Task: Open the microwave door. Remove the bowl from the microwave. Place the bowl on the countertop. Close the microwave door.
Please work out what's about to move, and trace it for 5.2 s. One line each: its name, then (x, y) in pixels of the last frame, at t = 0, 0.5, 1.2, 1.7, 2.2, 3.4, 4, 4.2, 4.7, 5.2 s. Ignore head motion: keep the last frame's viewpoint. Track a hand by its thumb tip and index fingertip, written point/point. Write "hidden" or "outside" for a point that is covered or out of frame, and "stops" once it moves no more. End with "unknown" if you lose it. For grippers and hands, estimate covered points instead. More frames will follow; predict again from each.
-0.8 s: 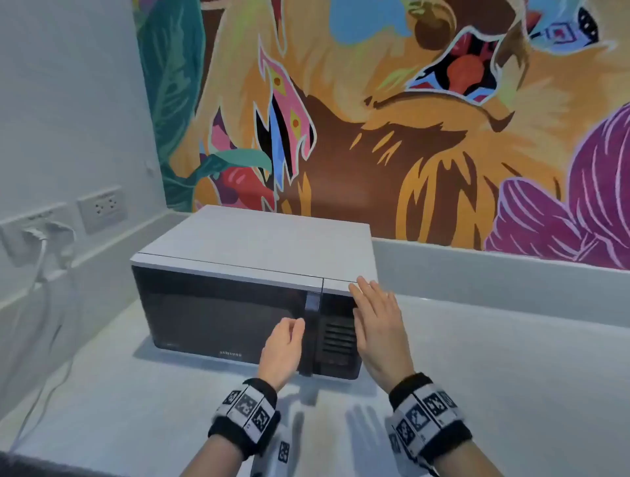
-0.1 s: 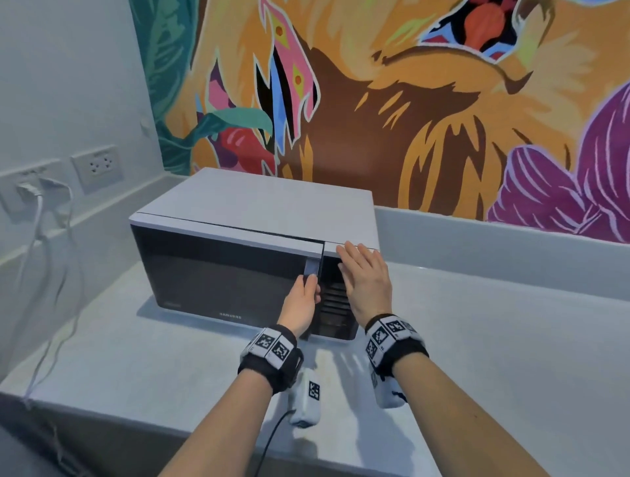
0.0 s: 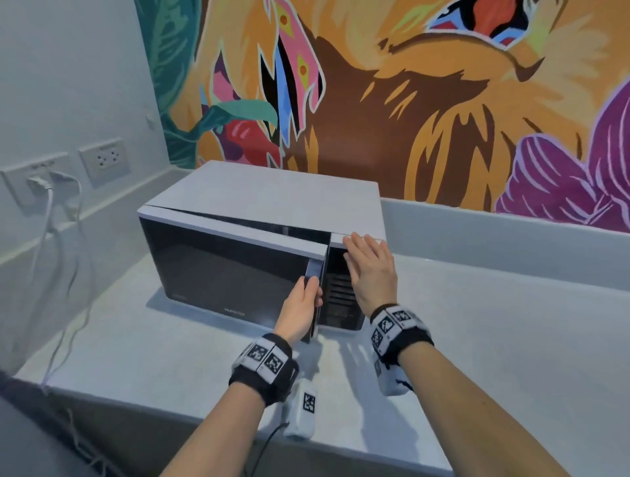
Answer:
black microwave door with white trim: (232, 272) (231, 273) (98, 326) (77, 323) (77, 323) (77, 323) (83, 326) (131, 323) (235, 271) (236, 272)
translucent lidded food bowl: hidden hidden (258, 256) (258, 256) (255, 258) (427, 383) hidden hidden hidden (437, 374)
left hand: (317, 276)/(322, 295) (337, 263)/(322, 242) (117, 371)/(65, 347) (238, 272)/(241, 269) (225, 261)/(225, 262) (397, 356)/(368, 331) outside (87, 364)/(52, 355) (318, 286)/(307, 272) (323, 279)/(312, 275)
right hand: (349, 257)/(347, 240) (347, 288)/(343, 265) (270, 326)/(261, 318) (276, 270)/(276, 267) (279, 266)/(278, 257) (461, 380)/(478, 373) (351, 274)/(343, 256) (353, 273)/(346, 256) (333, 250)/(328, 240) (326, 251)/(322, 237)

